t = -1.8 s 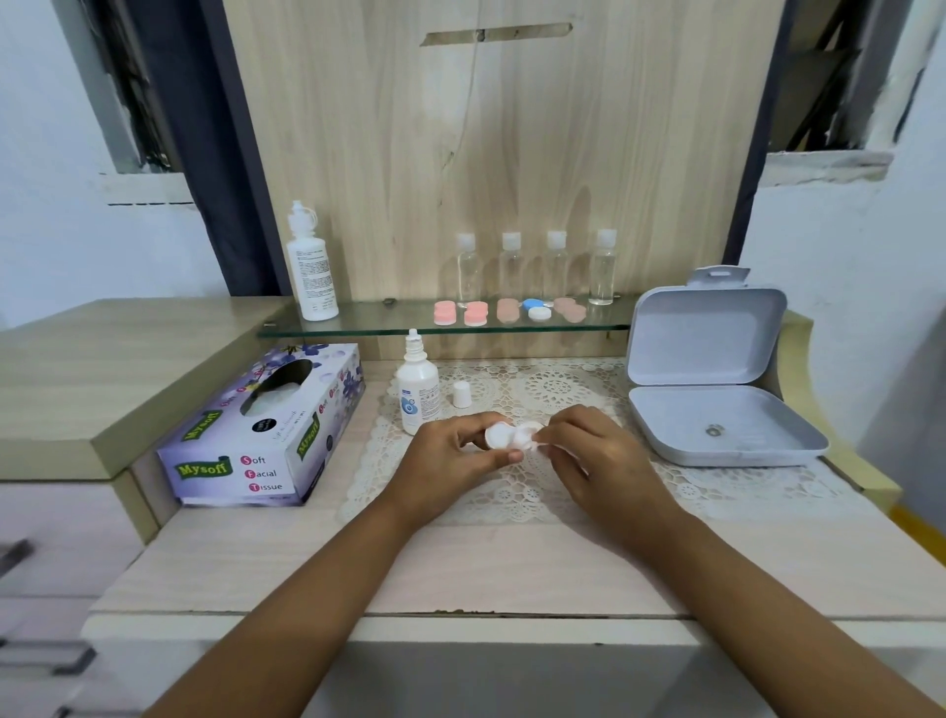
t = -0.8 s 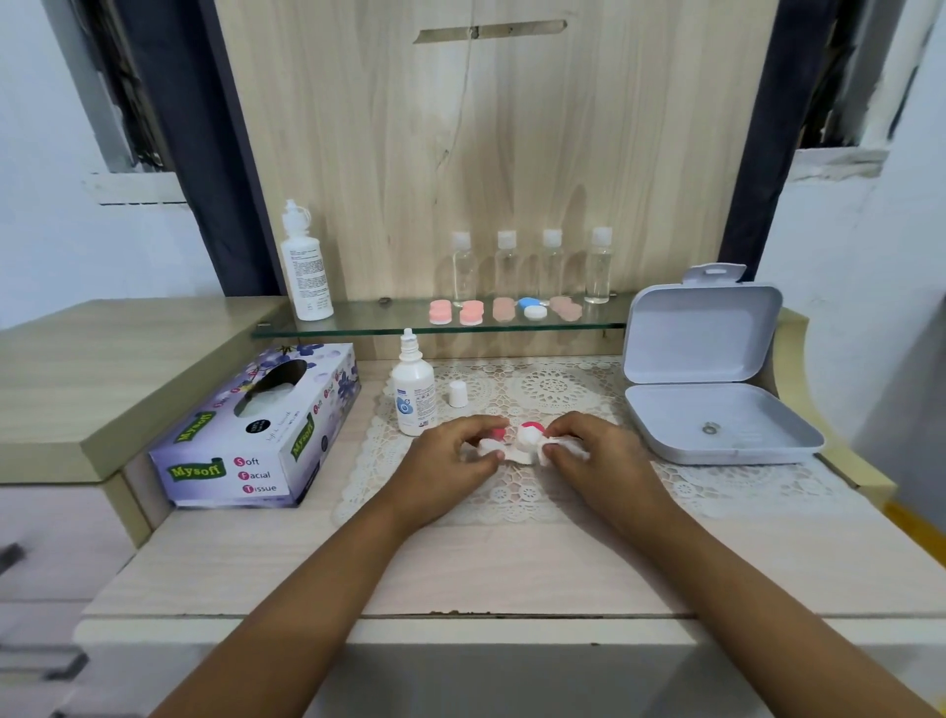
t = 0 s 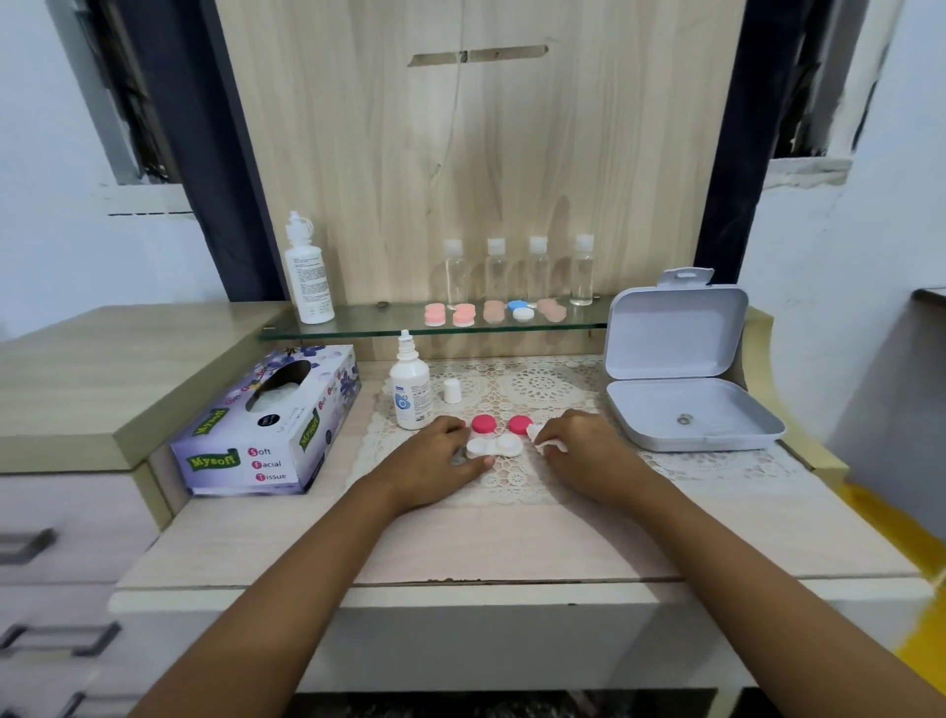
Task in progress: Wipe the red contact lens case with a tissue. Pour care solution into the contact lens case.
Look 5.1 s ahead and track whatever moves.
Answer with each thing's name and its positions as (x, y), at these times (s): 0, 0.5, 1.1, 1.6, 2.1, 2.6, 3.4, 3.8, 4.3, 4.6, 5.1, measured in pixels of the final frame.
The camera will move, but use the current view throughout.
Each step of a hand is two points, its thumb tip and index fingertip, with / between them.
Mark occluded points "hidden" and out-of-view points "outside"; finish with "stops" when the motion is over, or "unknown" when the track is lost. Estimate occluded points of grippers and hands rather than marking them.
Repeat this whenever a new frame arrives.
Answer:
crumpled white tissue: (535, 434) (486, 419) (128, 570) outside outside outside hidden hidden hidden hidden hidden
left hand: (492, 458)/(477, 435) (424, 488)/(415, 432) (70, 673)/(90, 590) outside outside outside outside (239, 499)/(238, 441) (480, 447)/(472, 400) (493, 455)/(490, 421) (484, 445)/(486, 421)
right hand: (545, 441)/(532, 442) (495, 420)/(485, 409) (126, 573)/(114, 557) outside outside outside outside (272, 466)/(259, 423) (505, 430)/(496, 398) (526, 450)/(515, 422) (503, 451)/(507, 434)

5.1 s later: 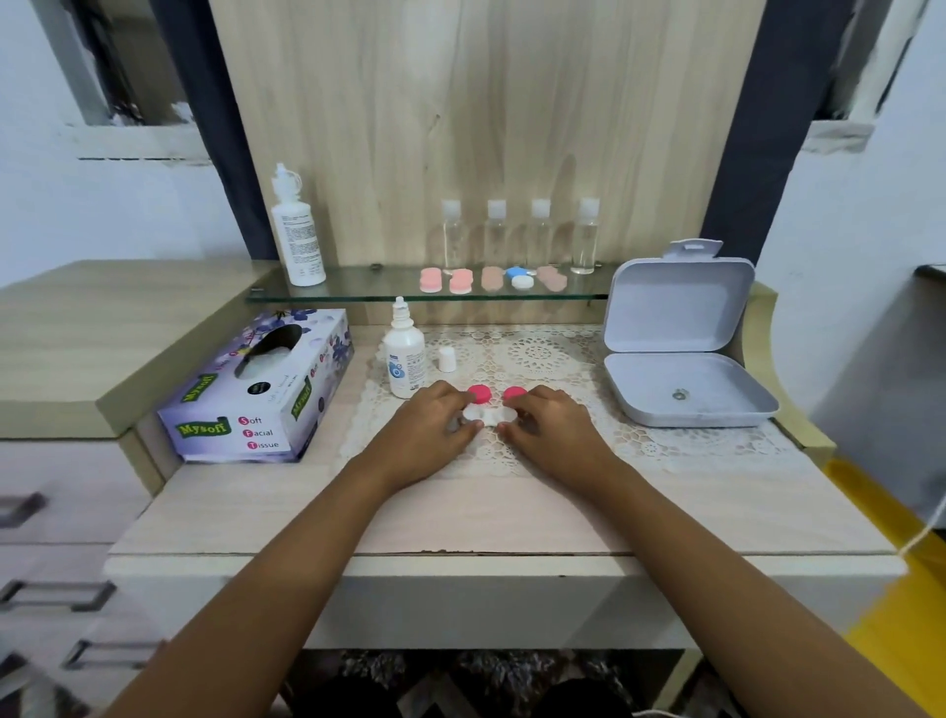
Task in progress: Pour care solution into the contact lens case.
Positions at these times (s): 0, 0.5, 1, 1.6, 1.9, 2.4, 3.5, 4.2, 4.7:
small white care solution bottle with blue label: (405, 355) (406, 346) (409, 351) (429, 392) (435, 396) (439, 394) (438, 392) (464, 392) (465, 391)
left hand: (479, 417)/(482, 391) (436, 358)/(396, 325) (424, 365)/(407, 331) (414, 416)/(426, 365) (413, 417)/(432, 371) (412, 415)/(436, 371) (407, 411)/(432, 367) (438, 406)/(459, 366) (439, 406)/(459, 368)

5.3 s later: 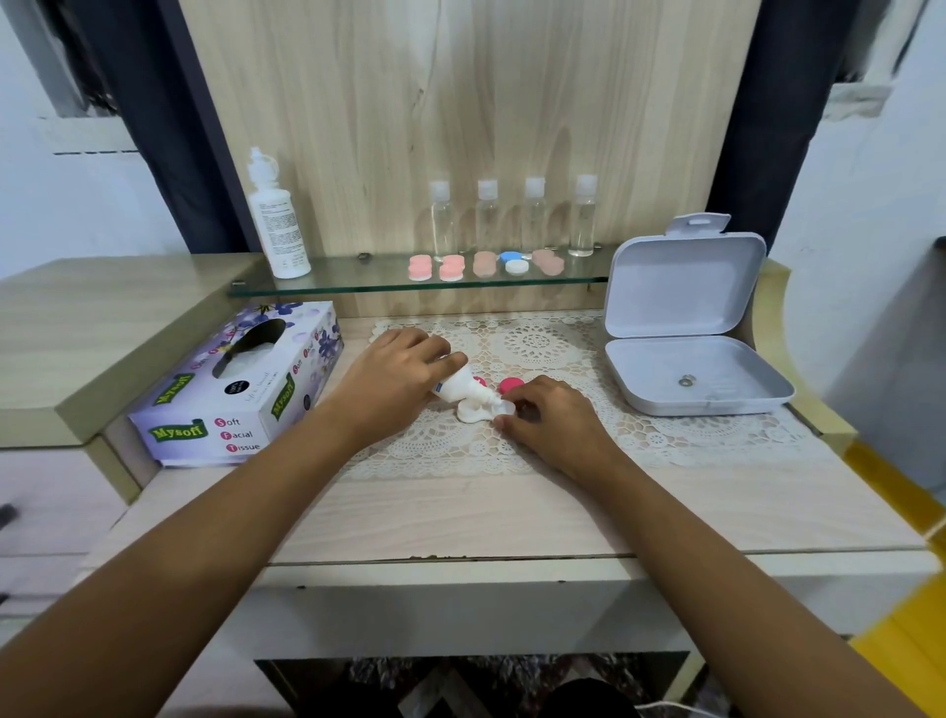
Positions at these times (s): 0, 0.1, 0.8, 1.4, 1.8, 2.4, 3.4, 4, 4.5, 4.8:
red lens case cap: (480, 382) (480, 382) (480, 382) (480, 382) (480, 388) (478, 373) (470, 407) stops
small white care solution bottle with blue label: (458, 385) (458, 384) (418, 335) (406, 337) (404, 346) stops
left hand: (430, 405)/(449, 360) (430, 405)/(449, 360) (435, 348)/(409, 311) (440, 345)/(370, 301) (487, 363)/(481, 342) (482, 375)/(479, 372) (483, 412)/(489, 387) (477, 420)/(486, 384) (483, 415)/(473, 388) (488, 416)/(474, 378)

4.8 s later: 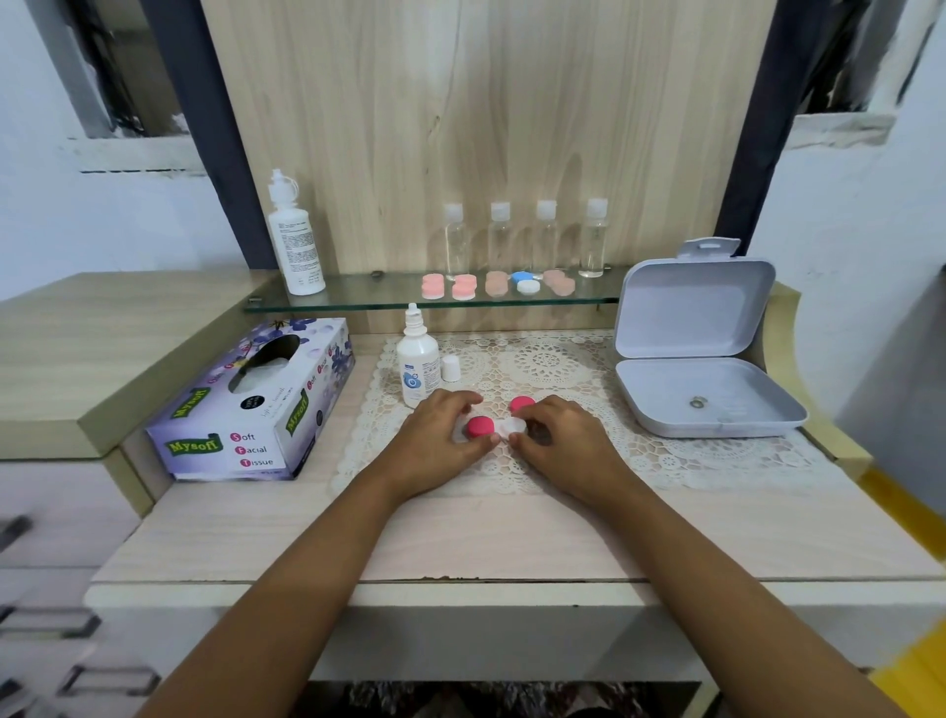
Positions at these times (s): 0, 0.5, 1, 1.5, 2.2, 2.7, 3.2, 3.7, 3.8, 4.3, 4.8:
white contact lens case base: (497, 428) (497, 430) (497, 430) (497, 429) (496, 429) (497, 430) (498, 430) (498, 431) (499, 430) (545, 339) (587, 285)
red lens case cap: (480, 426) (481, 427) (480, 426) (479, 425) (480, 425) (481, 426) (482, 426) (482, 427) (482, 426) (533, 327) (586, 276)
red lens case cap: (520, 404) (520, 404) (523, 405) (529, 396) (514, 424) (513, 425) (514, 426) (515, 426) (516, 426) (560, 342) (591, 286)
left hand: (499, 434)/(485, 396) (490, 430)/(486, 415) (490, 431)/(485, 415) (491, 433)/(486, 417) (492, 432)/(485, 417) (492, 433)/(485, 416) (491, 434)/(484, 417) (494, 435)/(486, 418) (495, 436)/(485, 419) (500, 427)/(483, 392) (497, 428)/(483, 392)
right hand: (508, 429)/(508, 414) (508, 429)/(506, 413) (539, 402)/(514, 377) (521, 398)/(518, 378) (497, 434)/(505, 421) (520, 428)/(517, 418) (510, 435)/(503, 401) (509, 429)/(505, 417) (508, 431)/(506, 419) (548, 339)/(559, 345) (582, 280)/(614, 284)

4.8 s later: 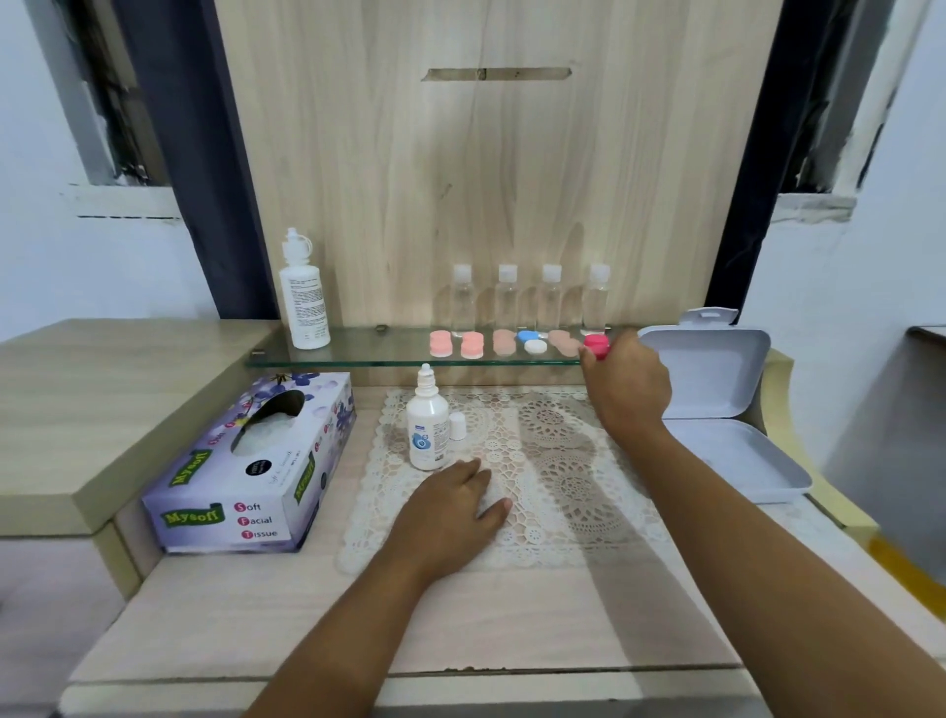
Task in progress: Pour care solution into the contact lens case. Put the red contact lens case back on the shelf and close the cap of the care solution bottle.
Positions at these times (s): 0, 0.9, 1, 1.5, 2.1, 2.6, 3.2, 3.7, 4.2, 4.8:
small white bottle cap: (458, 426) (458, 426) (458, 426) (458, 426) (458, 426) (458, 426) (458, 426) (458, 426) (457, 423) (470, 398)
left hand: (509, 492)/(492, 453) (510, 492)/(493, 454) (510, 492)/(493, 454) (509, 493)/(493, 454) (509, 493)/(493, 455) (509, 492)/(492, 456) (501, 487)/(496, 465) (438, 427)/(399, 396) (447, 432)/(422, 408) (451, 435)/(428, 412)
right hand: (590, 344)/(620, 348) (617, 353)/(617, 357) (621, 355)/(615, 358) (619, 349)/(614, 353) (574, 336)/(583, 344) (573, 340)/(582, 341) (509, 454)/(507, 444) (512, 464)/(510, 474) (465, 423)/(457, 406) (466, 395)/(463, 378)

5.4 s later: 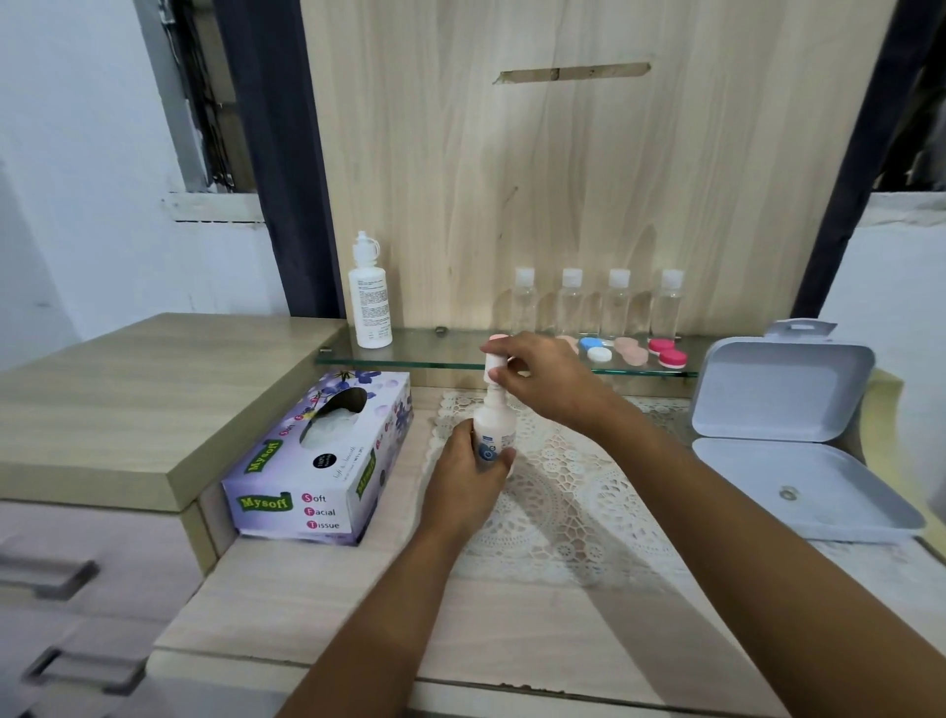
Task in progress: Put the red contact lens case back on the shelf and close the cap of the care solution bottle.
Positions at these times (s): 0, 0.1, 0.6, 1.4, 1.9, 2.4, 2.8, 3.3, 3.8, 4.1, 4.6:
small white care solution bottle with blue label: (494, 429) (494, 429) (494, 429) (494, 429) (495, 429) (495, 428) (494, 429) (492, 430) (494, 430) (485, 399) (444, 301)
small white bottle cap: (495, 366) (496, 365) (496, 374) (497, 377) (495, 379) (495, 379) (496, 381) (496, 380) (493, 385) (481, 349) (443, 255)
left hand: (514, 444)/(493, 421) (514, 442)/(493, 421) (514, 445)/(498, 426) (516, 444)/(495, 422) (515, 443)/(493, 420) (514, 444)/(493, 421) (514, 445)/(493, 424) (514, 445)/(493, 423) (512, 446)/(487, 423) (505, 414)/(478, 391) (459, 313)/(429, 306)
right hand: (492, 363)/(480, 340) (494, 362)/(482, 339) (471, 382)/(501, 368) (489, 384)/(476, 356) (482, 381)/(481, 346) (490, 384)/(491, 345) (499, 389)/(495, 355) (486, 386)/(499, 368) (545, 472)/(549, 474) stops

